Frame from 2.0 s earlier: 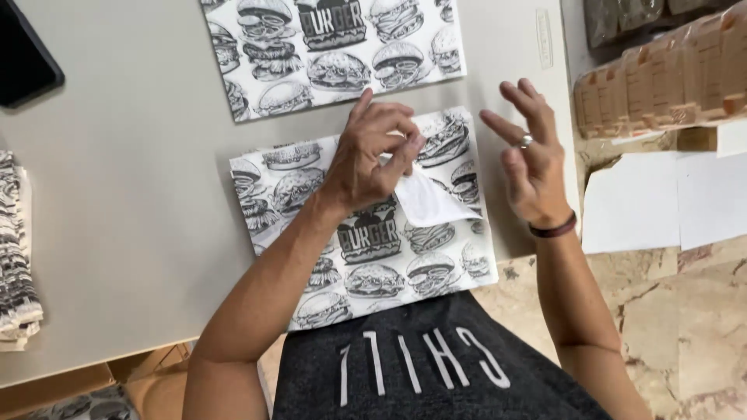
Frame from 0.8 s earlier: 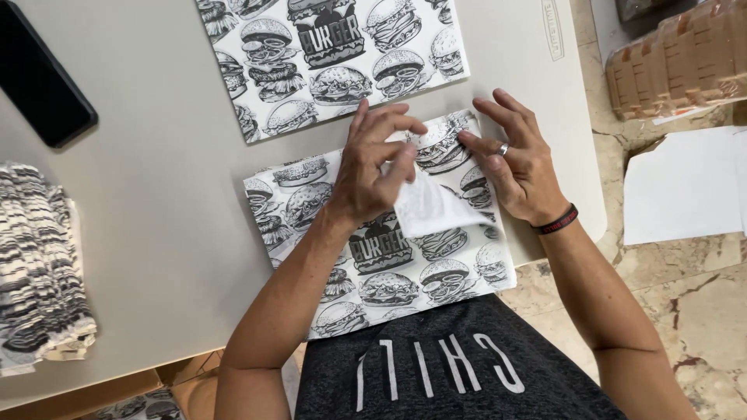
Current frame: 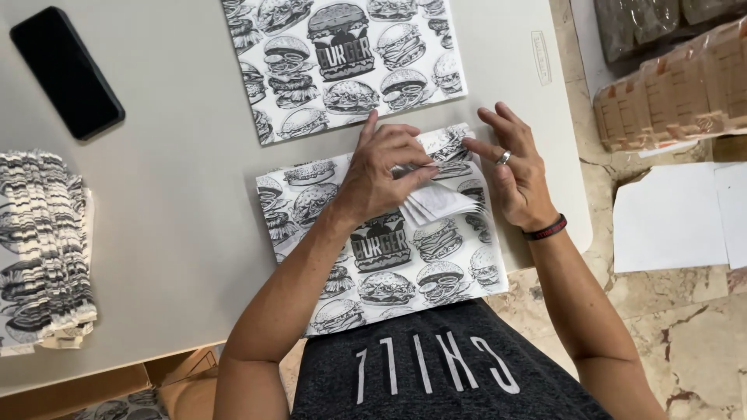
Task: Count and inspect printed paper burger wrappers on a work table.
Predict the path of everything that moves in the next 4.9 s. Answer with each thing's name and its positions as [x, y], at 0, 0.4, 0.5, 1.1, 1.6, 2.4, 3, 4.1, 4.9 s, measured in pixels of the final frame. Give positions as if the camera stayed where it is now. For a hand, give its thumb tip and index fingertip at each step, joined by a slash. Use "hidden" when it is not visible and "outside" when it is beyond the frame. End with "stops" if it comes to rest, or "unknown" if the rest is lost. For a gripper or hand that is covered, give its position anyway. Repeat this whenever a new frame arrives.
left hand: [436, 172]/[429, 167] [435, 163]/[417, 180] [436, 163]/[416, 179] [433, 168]/[428, 149] [433, 166]/[432, 155] [439, 170]/[437, 166] [432, 181]/[419, 183] [433, 172]/[436, 171] [440, 187]/[448, 160]
right hand: [500, 169]/[464, 140] [488, 167]/[456, 146] [486, 168]/[455, 146] [486, 171]/[488, 130] [469, 163]/[474, 167] [464, 164]/[477, 173] [464, 162]/[469, 165] [467, 164]/[479, 171] [470, 165]/[475, 169]

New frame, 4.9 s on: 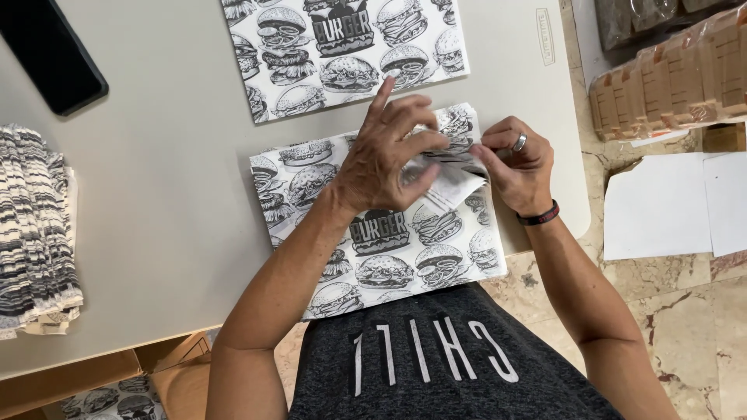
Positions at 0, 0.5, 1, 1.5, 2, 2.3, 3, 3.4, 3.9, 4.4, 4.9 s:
left hand: [441, 169]/[451, 141] [447, 202]/[466, 162] [453, 192]/[454, 149] [426, 147]/[422, 167] [433, 151]/[424, 147] [424, 137]/[417, 158] [428, 139]/[422, 134] [429, 138]/[413, 154] [427, 130]/[410, 149] [433, 141]/[412, 155] [424, 139]/[414, 140]
right hand: [471, 147]/[476, 151] [331, 241]/[330, 203] [339, 312]/[323, 264] [483, 146]/[465, 119] [503, 149]/[465, 121] [497, 141]/[462, 125] [516, 140]/[476, 116] [491, 142]/[462, 125] [498, 143]/[461, 126] [500, 156]/[460, 129] [506, 139]/[468, 121]

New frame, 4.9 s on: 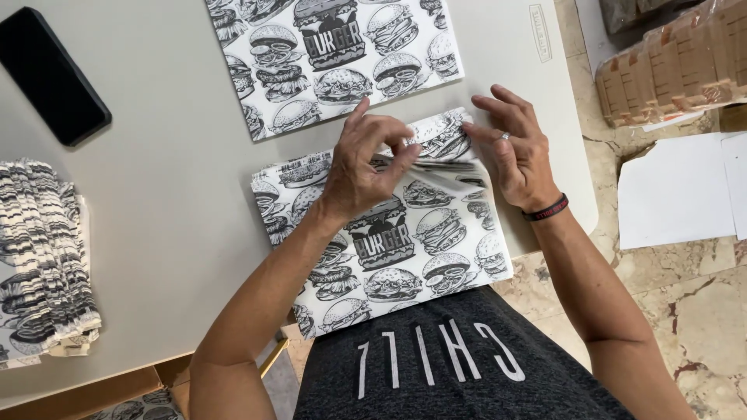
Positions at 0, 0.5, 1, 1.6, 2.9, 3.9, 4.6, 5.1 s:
left hand: [419, 149]/[409, 150] [423, 153]/[406, 164] [419, 147]/[402, 166] [418, 152]/[411, 141] [413, 149]/[401, 165] [418, 156]/[402, 162] [418, 166]/[401, 171] [422, 159]/[404, 159]
right hand: [501, 144]/[463, 127] [495, 156]/[458, 130] [490, 145]/[457, 130] [511, 140]/[468, 126] [488, 143]/[458, 131] [487, 145]/[455, 135] [490, 142]/[459, 133] [493, 151]/[460, 142]

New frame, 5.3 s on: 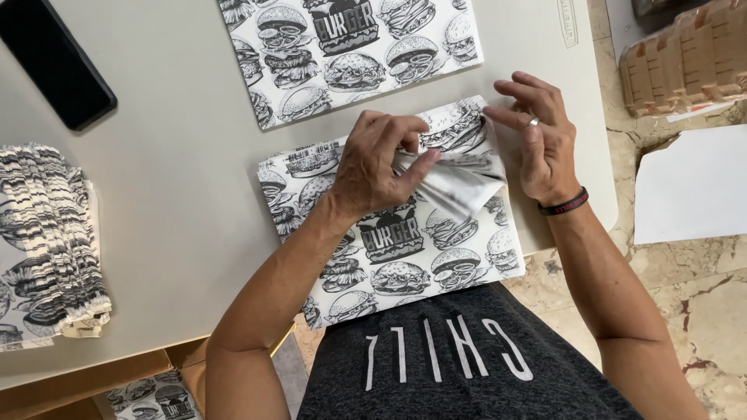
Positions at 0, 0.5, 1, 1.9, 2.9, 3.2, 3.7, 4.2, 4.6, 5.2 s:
left hand: [433, 156]/[425, 140] [438, 184]/[417, 162] [430, 159]/[421, 154] [419, 162]/[417, 150] [415, 164]/[414, 155] [419, 163]/[419, 152] [425, 173]/[421, 166] [416, 185]/[412, 178] [417, 167]/[415, 161] [426, 173]/[416, 177]
right hand: [529, 131]/[485, 116] [505, 138]/[473, 126] [529, 116]/[476, 95] [373, 117]/[336, 64] [346, 114]/[307, 62] [455, 100]/[435, 36] [575, 138]/[541, 125] [536, 124]/[507, 117] [494, 138]/[487, 124] [502, 165]/[469, 136]

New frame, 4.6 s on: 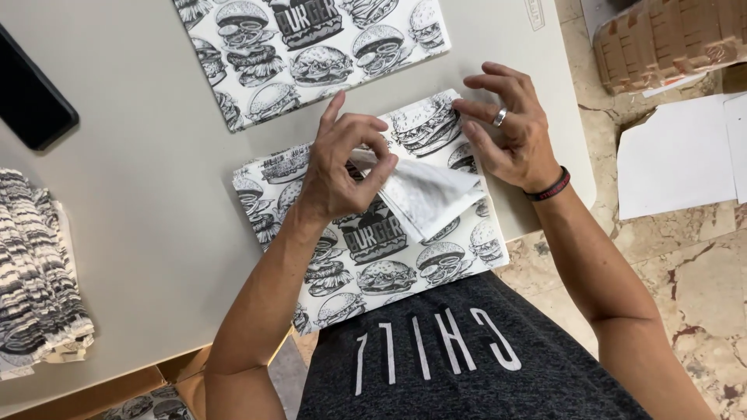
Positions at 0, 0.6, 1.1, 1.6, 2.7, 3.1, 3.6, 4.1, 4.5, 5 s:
left hand: [389, 158]/[386, 152] [400, 163]/[390, 168] [393, 159]/[388, 141] [403, 158]/[386, 167] [408, 155]/[386, 164] [392, 150]/[385, 147] [403, 157]/[386, 163] [402, 159]/[396, 139] [405, 161]/[400, 150] [407, 165]/[399, 159]
right hand: [464, 122]/[457, 108] [473, 148]/[439, 122] [489, 139]/[455, 113] [468, 148]/[441, 121] [467, 149]/[439, 123] [486, 136]/[454, 114] [470, 148]/[442, 125] [493, 137]/[457, 112] stops

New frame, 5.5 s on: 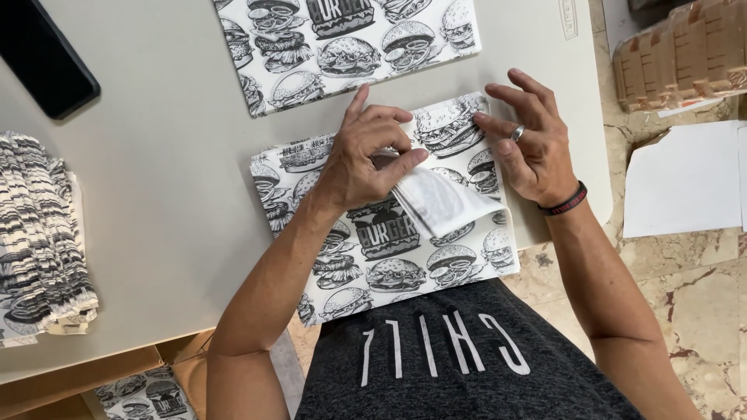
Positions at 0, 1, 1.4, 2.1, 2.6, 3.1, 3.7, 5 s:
left hand: [423, 157]/[408, 161] [416, 148]/[404, 159] [426, 157]/[410, 158] [428, 156]/[405, 163] [425, 151]/[407, 131] [426, 152]/[406, 158] [424, 158]/[410, 157] [426, 154]/[405, 161]
right hand: [505, 142]/[476, 122] [510, 138]/[477, 117] [494, 155]/[460, 129] [495, 146]/[467, 123] [524, 135]/[484, 117] [493, 147]/[467, 126] [513, 139]/[479, 121] [496, 147]/[469, 125]

